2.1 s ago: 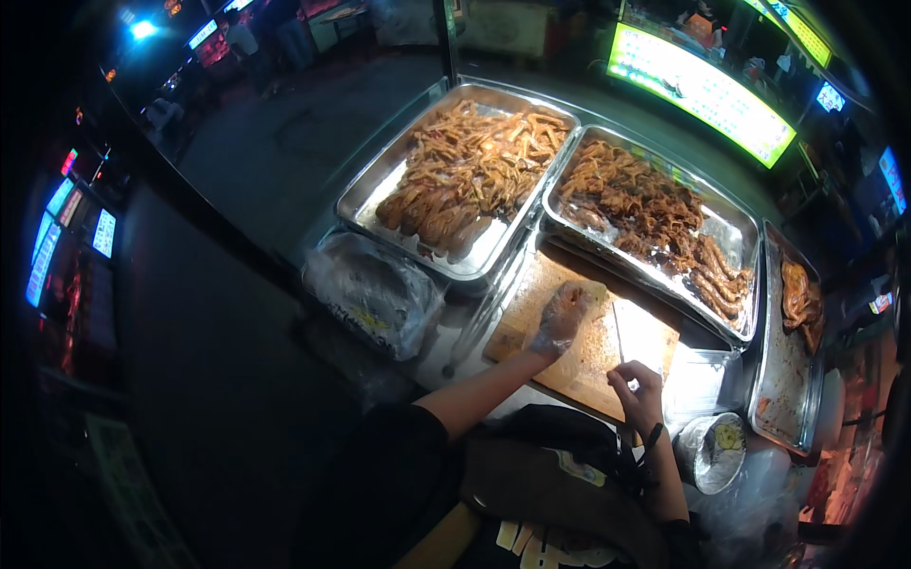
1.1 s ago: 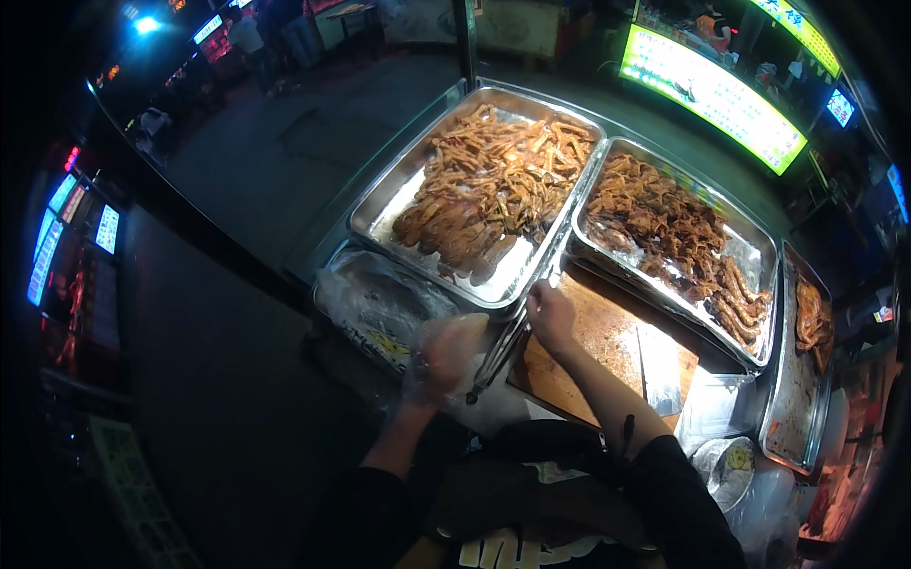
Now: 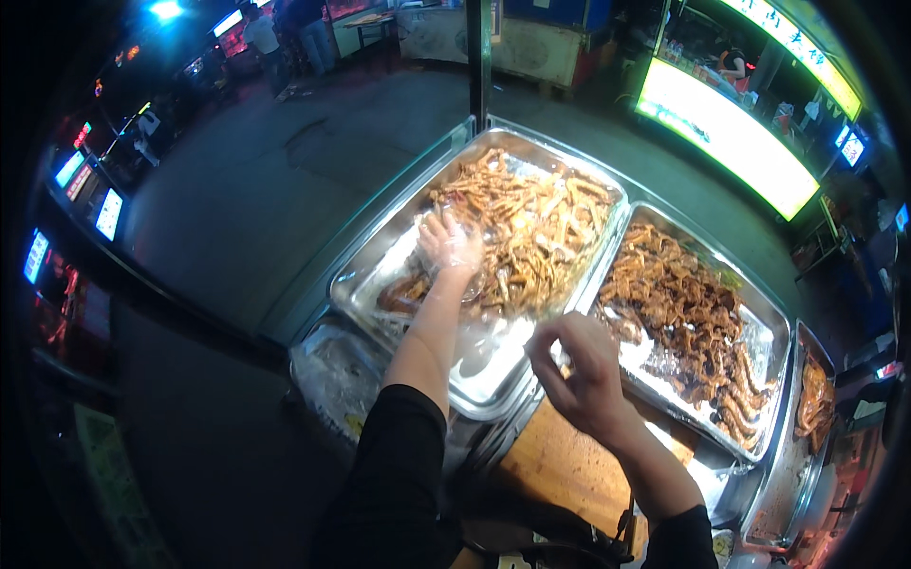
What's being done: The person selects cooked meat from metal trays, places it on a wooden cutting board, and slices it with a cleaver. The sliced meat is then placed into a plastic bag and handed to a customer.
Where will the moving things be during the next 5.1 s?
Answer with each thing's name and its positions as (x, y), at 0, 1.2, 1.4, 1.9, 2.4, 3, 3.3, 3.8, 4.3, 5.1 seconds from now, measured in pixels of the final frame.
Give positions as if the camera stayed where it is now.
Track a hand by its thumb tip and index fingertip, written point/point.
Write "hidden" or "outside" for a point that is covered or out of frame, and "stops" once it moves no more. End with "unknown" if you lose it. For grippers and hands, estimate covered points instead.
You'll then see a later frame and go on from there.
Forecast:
clear plastic wrap sheet: (487, 263) (499, 227) (492, 232) (474, 238) (485, 249) (482, 255) (483, 262) (489, 259) (493, 258) (497, 264)
left hand: (480, 234)/(444, 211) (491, 240)/(489, 210) (488, 250)/(479, 218) (494, 235)/(489, 230) (454, 241)/(444, 220) (458, 239)/(446, 227) (453, 275)/(443, 270) (454, 242)/(439, 235) (473, 252)/(469, 251) (488, 264)/(488, 253)
right hand: (540, 351)/(540, 343) (527, 351)/(527, 331) (525, 363)/(526, 343) stops

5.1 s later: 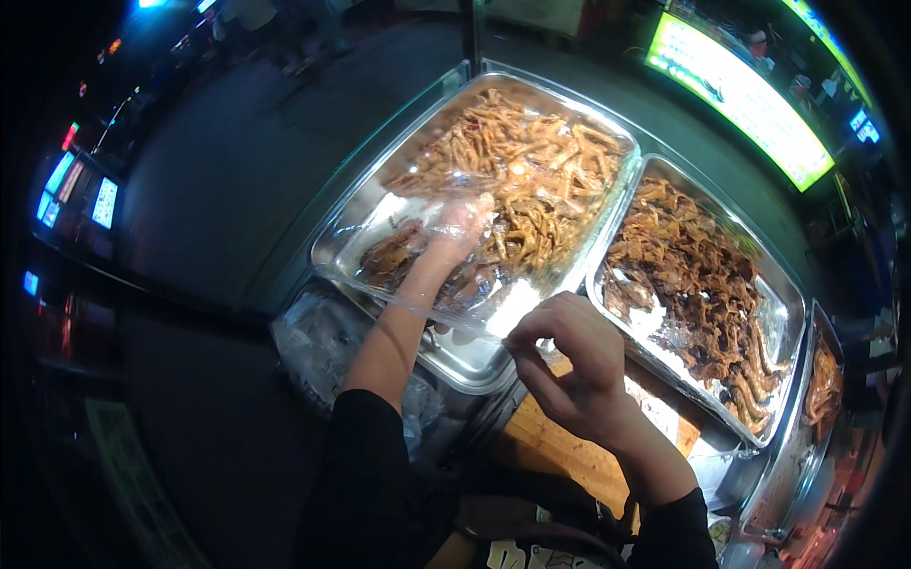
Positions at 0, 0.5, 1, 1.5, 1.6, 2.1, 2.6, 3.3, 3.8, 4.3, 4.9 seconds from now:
clear plastic wrap sheet: (478, 225) (509, 215) (523, 202) (506, 204) (504, 205) (489, 207) (481, 209) (480, 209) (484, 210) (479, 209) (471, 212)
left hand: (485, 218)/(486, 206) (549, 232)/(550, 206) (552, 225)/(553, 200) (508, 190)/(497, 196) (496, 198)/(489, 200) (487, 202)/(479, 197) (475, 196)/(464, 200) (478, 203)/(485, 196) (459, 208)/(461, 203) (472, 187)/(467, 188) (463, 188)/(455, 190)
right hand: (520, 352)/(521, 339) (500, 350)/(508, 335) (480, 332)/(493, 316) (484, 340)/(491, 325) (483, 340)/(489, 325) (491, 343)/(493, 329) (488, 347)/(492, 334) (489, 345)/(490, 332) stops

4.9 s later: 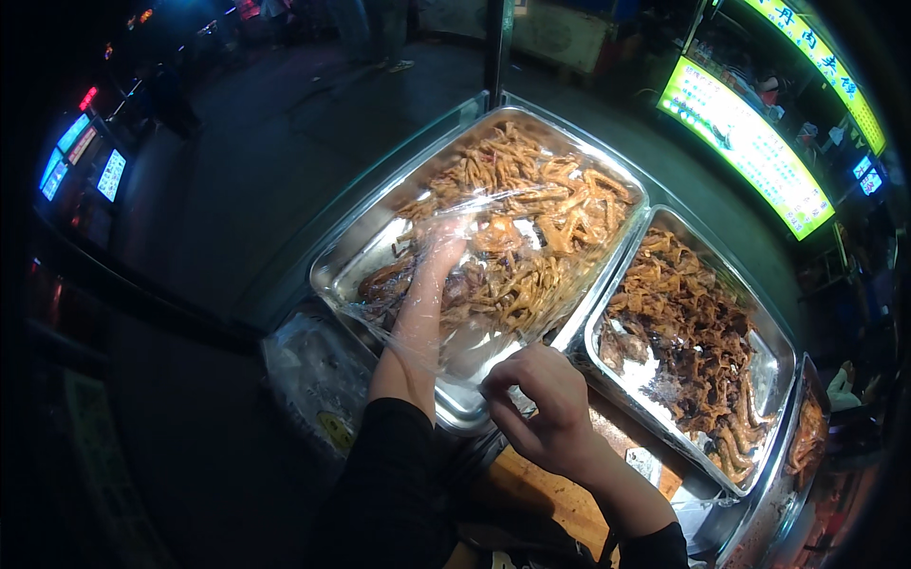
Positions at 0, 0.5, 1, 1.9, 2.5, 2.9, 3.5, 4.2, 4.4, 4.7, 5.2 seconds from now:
steel cleaver with wooden handle: (643, 467) (643, 467) (643, 467) (643, 467) (620, 499) (636, 491) (624, 469) (617, 453) (601, 462) (602, 473) (604, 474)
clear plastic wrap sheet: (481, 256) (488, 252) (498, 245) (481, 265) (497, 246) stops
left hand: (470, 223)/(461, 224) (453, 224)/(436, 213) (482, 240)/(464, 218) (457, 510)/(484, 475) (530, 541)/(548, 501) (533, 510)/(575, 479) (581, 498)/(611, 464) (561, 499)/(596, 473) (549, 484)/(572, 469) (497, 494)/(498, 491) outside
right hand: (495, 396)/(496, 386) (494, 396)/(495, 386) (502, 377)/(506, 364) (507, 417)/(507, 414) (595, 534)/(611, 528) (600, 526)/(614, 525) (625, 534)/(628, 527) (607, 509)/(619, 501) (595, 512)/(608, 504) (593, 533)/(608, 526) outside

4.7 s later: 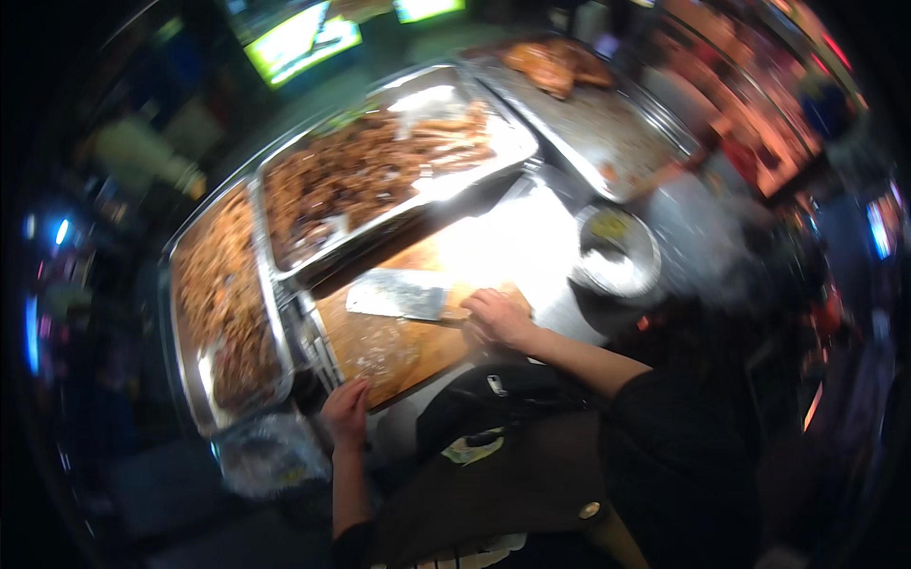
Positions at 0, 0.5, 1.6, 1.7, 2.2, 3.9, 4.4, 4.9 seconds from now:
left hand: (368, 392)/(365, 389) (525, 364)/(534, 348) (725, 366)/(723, 369) (726, 365)/(723, 369) (730, 358)/(721, 345) (568, 357)/(564, 331) (601, 345)/(609, 323) (592, 366)/(600, 343)
right hand: (469, 324)/(466, 308) (649, 370)/(658, 361) (726, 376)/(741, 359) (726, 377)/(739, 361) (735, 365)/(737, 362) (865, 173)/(866, 169) (844, 147)/(852, 134) (848, 147)/(850, 138)

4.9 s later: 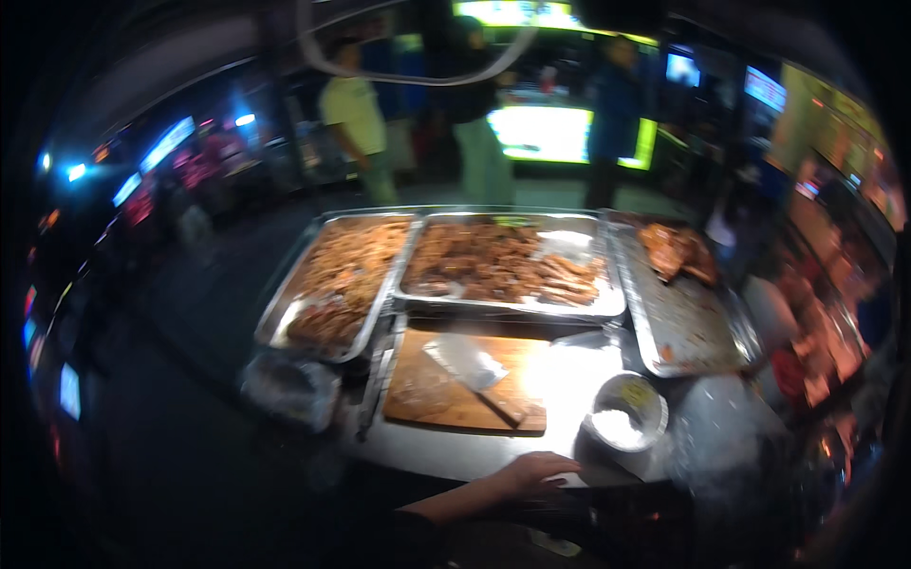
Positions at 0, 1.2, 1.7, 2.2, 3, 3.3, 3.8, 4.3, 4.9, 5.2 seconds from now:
clear plastic wrap sheet: (510, 263) (510, 263) (510, 263) (510, 263) (510, 263) (510, 263) (519, 273) (515, 262) (532, 260) (531, 264)
white smiley-face plastic bag: hidden (500, 409) (519, 421) (600, 422) (632, 417) (629, 427) (627, 419) (628, 427) (612, 412) (614, 422)
left hand: (561, 485)/(577, 469) (457, 361)/(493, 354) (497, 376)/(500, 343) (606, 391)/(637, 346) (566, 332)/(577, 305) (582, 332)/(600, 317) (591, 316)/(591, 311) (620, 326)/(620, 322) (501, 247)/(503, 241) (493, 238)/(495, 234)
right hand: (880, 347)/(887, 337) (547, 394)/(511, 419) (592, 417)/(582, 415) (635, 374)/(626, 374) (656, 399)/(657, 403) (650, 413)/(656, 419) (657, 401)/(653, 407) (660, 409)/(657, 410) (638, 394)/(631, 393) (655, 404)/(644, 402)

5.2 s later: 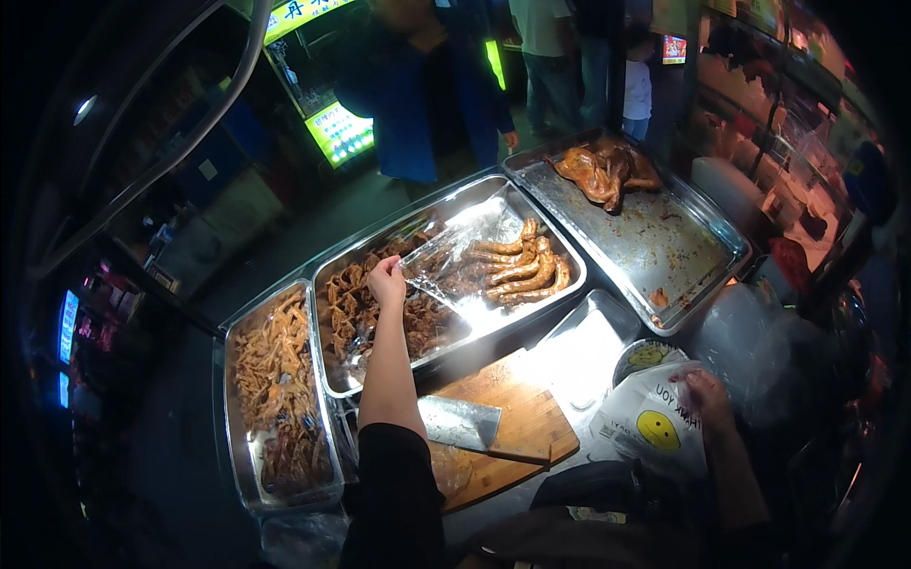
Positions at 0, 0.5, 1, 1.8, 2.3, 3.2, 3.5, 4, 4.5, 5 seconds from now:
white smiley-face plastic bag: (652, 418) (653, 399) (602, 417) (603, 429) (603, 421) (589, 340) (600, 368) (633, 367) (640, 329) (687, 348)
left hand: (397, 263)/(397, 257) (393, 271)/(390, 259) (610, 427)/(617, 376) (568, 375)/(576, 403) (580, 360)/(585, 389) (611, 378)/(608, 362) (595, 395)/(599, 386) (590, 390)/(578, 379) (575, 364)/(588, 271) (650, 414)/(605, 340)
right hand: (687, 377)/(674, 381) (700, 381)/(694, 378) (614, 426)/(634, 418) (627, 403)/(621, 403) (627, 393)/(620, 397) (611, 360)/(628, 365) (592, 396)/(620, 391) (684, 332)/(701, 347) (714, 348)/(733, 350) (643, 374)/(646, 369)

